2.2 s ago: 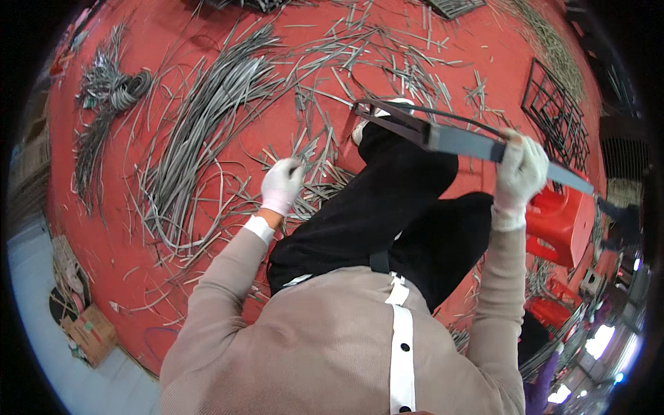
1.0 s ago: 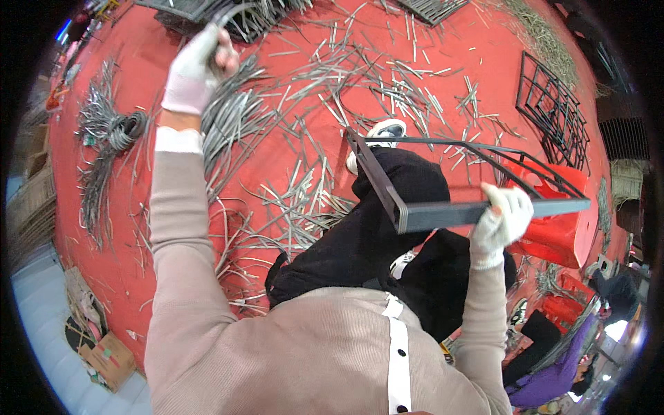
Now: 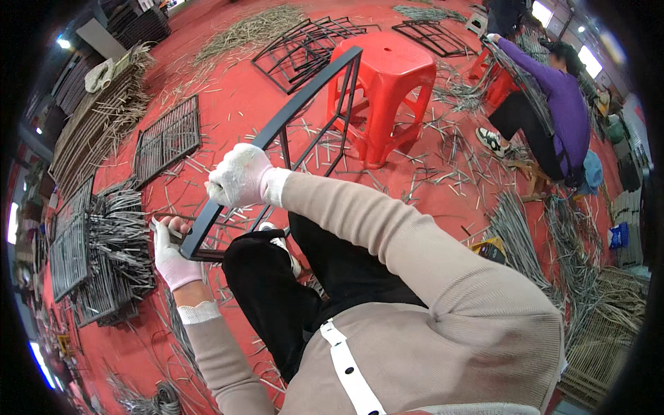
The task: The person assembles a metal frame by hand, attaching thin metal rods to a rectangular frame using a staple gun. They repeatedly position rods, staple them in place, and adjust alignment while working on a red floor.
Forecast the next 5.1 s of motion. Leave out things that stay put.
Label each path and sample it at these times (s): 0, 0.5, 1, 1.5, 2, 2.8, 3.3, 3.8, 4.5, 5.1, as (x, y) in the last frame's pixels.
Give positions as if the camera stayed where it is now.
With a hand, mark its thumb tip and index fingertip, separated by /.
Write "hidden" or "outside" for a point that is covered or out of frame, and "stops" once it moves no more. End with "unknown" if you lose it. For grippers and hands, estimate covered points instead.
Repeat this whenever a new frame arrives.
bunch of gray rattan strips: (174, 234) (158, 217) (160, 212) (170, 207) (164, 212) (154, 221) (150, 220) (152, 219) (155, 220) (162, 202)
left hand: (155, 222)/(166, 218) (148, 215)/(155, 199) (156, 210)/(165, 201) (166, 211)/(177, 205) (173, 234)/(172, 220) (145, 224)/(147, 216) (145, 223)/(147, 215) (143, 222)/(146, 215) (144, 223)/(152, 214) (153, 207)/(160, 200)
right hand: (211, 187)/(229, 187) (166, 214)/(165, 212) (174, 213)/(178, 214) (189, 220)/(185, 211) (179, 236)/(179, 230) (177, 217)/(179, 217) (168, 219)/(173, 216) (168, 218)/(173, 212) (164, 220)/(169, 217) (167, 192)/(169, 202)

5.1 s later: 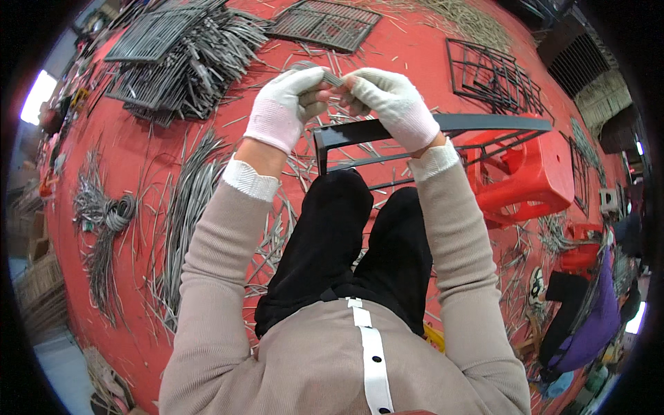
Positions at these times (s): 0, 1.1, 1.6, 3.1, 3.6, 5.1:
dark curved metal frame: (446, 133) (456, 122) (449, 115) (453, 126) (455, 127) (447, 115)
bunch of gray rattan strips: (328, 77) (321, 117) (330, 97) (344, 100) (344, 102) (308, 101)
black staple gun: (470, 362) (470, 362) (470, 362) (387, 214) (381, 218) (456, 379)
left hand: (311, 71)/(323, 72) (342, 135)/(350, 111) (335, 98)/(344, 86) (356, 116)/(348, 116) (360, 116)/(349, 116) (314, 94)/(321, 92)
right hand: (351, 78)/(336, 85) (365, 115)/(371, 120) (440, 271)/(452, 261) (373, 210)/(383, 178) (367, 214)/(378, 177) (456, 359)/(472, 360)

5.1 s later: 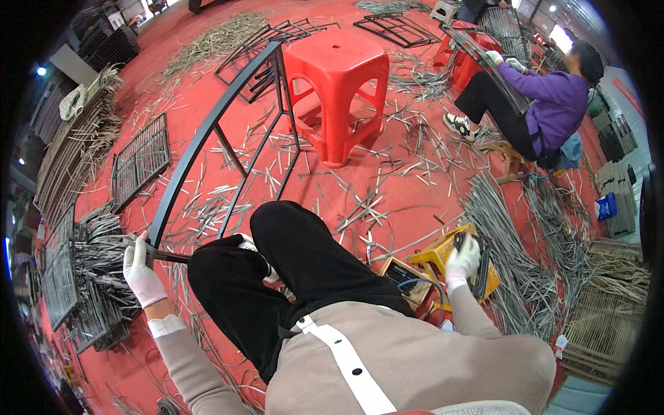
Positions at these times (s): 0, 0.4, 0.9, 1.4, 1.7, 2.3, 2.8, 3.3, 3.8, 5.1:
dark curved metal frame: (223, 140) (219, 165) (193, 174) (188, 178) (192, 169) (186, 166) (185, 161) (191, 165) (193, 154) (195, 157)
bunch of gray rattan strips: (140, 245) (167, 251) (169, 245) (167, 245) (171, 245) (149, 228) (152, 219) (171, 214) (148, 214) (152, 216)
left hand: (137, 239)/(141, 232) (153, 233)/(166, 230) (153, 241)/(161, 236) (155, 253)/(155, 250) (165, 250)/(151, 236) (167, 245)/(146, 233) (174, 236)/(155, 231) (167, 238)/(158, 232) (173, 231)/(156, 222) (166, 238)/(152, 224)
right hand: (457, 249)/(469, 234) (226, 234)/(219, 231) (162, 246)/(151, 248) (175, 241)/(167, 243) (177, 248)/(186, 258) (122, 197)/(131, 215) (134, 213)/(143, 214) (183, 237)/(181, 236) (140, 196)/(145, 192) (132, 202)/(137, 216)

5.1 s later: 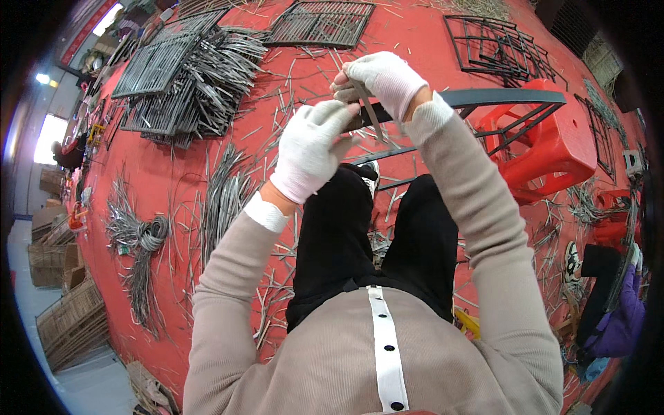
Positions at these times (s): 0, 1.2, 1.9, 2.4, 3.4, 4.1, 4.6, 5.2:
dark curved metal frame: (462, 109) (462, 102) (471, 123) (462, 125) (477, 125) (463, 128) (480, 129) (469, 130)
bunch of gray rattan strips: (358, 102) (366, 98) (379, 118) (391, 112) (393, 116) (393, 115) (407, 105) (397, 118)
left hand: (352, 134)/(353, 109) (371, 129)/(366, 107) (363, 127)/(358, 105) (381, 133)/(377, 113) (379, 131)/(377, 110) (400, 131)/(400, 104) (400, 140)/(411, 110) (402, 133)/(406, 107)
right hand: (347, 67)/(335, 82) (478, 111)/(453, 103) (388, 90)/(372, 100) (398, 133)/(400, 110) (416, 77)/(398, 88) (397, 131)/(390, 128) (420, 55)/(405, 70) (407, 131)/(400, 131)

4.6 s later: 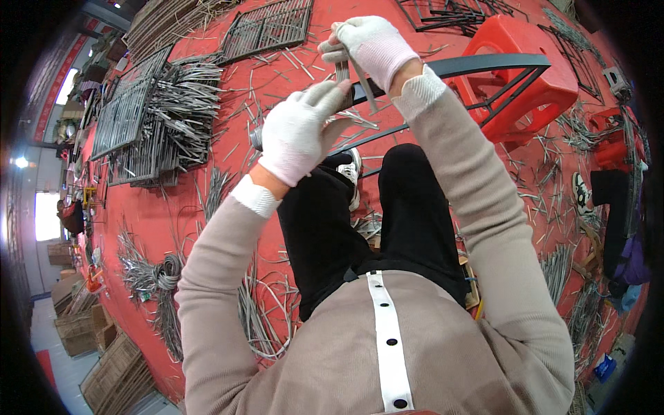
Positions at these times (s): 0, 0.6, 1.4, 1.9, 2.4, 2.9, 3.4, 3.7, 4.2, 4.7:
dark curved metal frame: (427, 81) (419, 86) (434, 81) (419, 89) (416, 93) (389, 99) (390, 75) (391, 57) (405, 51) (402, 58)
bunch of gray rattan strips: (343, 83) (345, 98) (353, 90) (348, 96) (354, 87) (333, 90) (332, 44) (347, 29) (356, 20) (350, 30)
left hand: (348, 119)/(348, 86) (350, 111)/(347, 85) (363, 106)/(353, 80) (359, 105)/(355, 86) (377, 98)/(351, 89) (354, 95)/(326, 94) (257, 310)/(255, 309) (340, 321)/(345, 321) (325, 283)/(329, 281) (338, 288)/(344, 290)
right hand: (338, 30)/(331, 49) (360, 108)/(354, 109) (378, 47)/(364, 56) (367, 114)/(357, 119) (382, 64)/(381, 55) (332, 71)/(334, 72) (368, 29)/(365, 35) (372, 13)/(377, 26) (390, 8)/(389, 16) (377, 20)/(377, 23)

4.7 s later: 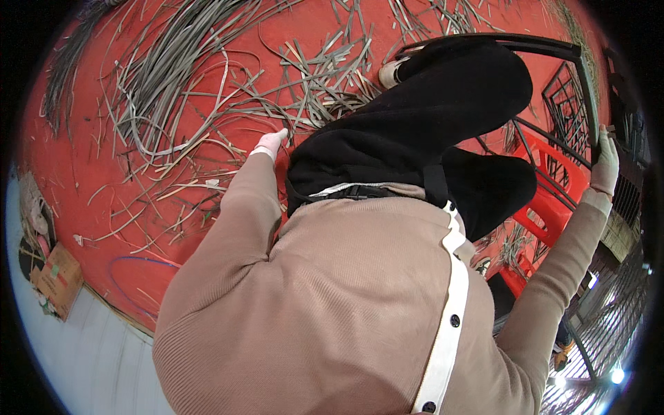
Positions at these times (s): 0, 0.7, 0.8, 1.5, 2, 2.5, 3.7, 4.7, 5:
dark curved metal frame: (576, 135) (568, 125) (569, 127) (566, 133) (555, 123) (574, 159) (580, 164) (580, 155) (579, 154)
bunch of gray rattan strips: (590, 99) (583, 89) (583, 90) (580, 93) (554, 63) (565, 101) (572, 101) (570, 94) (569, 92)
long gray rattan strip: hidden hidden hidden (272, 122) (133, 164) hidden (586, 113) hidden hidden
left hand: (286, 131)/(285, 137) (252, 123)/(256, 124) (257, 120)/(261, 119) (271, 117)/(268, 119) unknown
right hand: (603, 130)/(597, 121) (601, 130)/(597, 118) (600, 130)/(596, 119) (595, 134)/(592, 123) (586, 114)/(583, 104) (586, 133)/(582, 130) stops

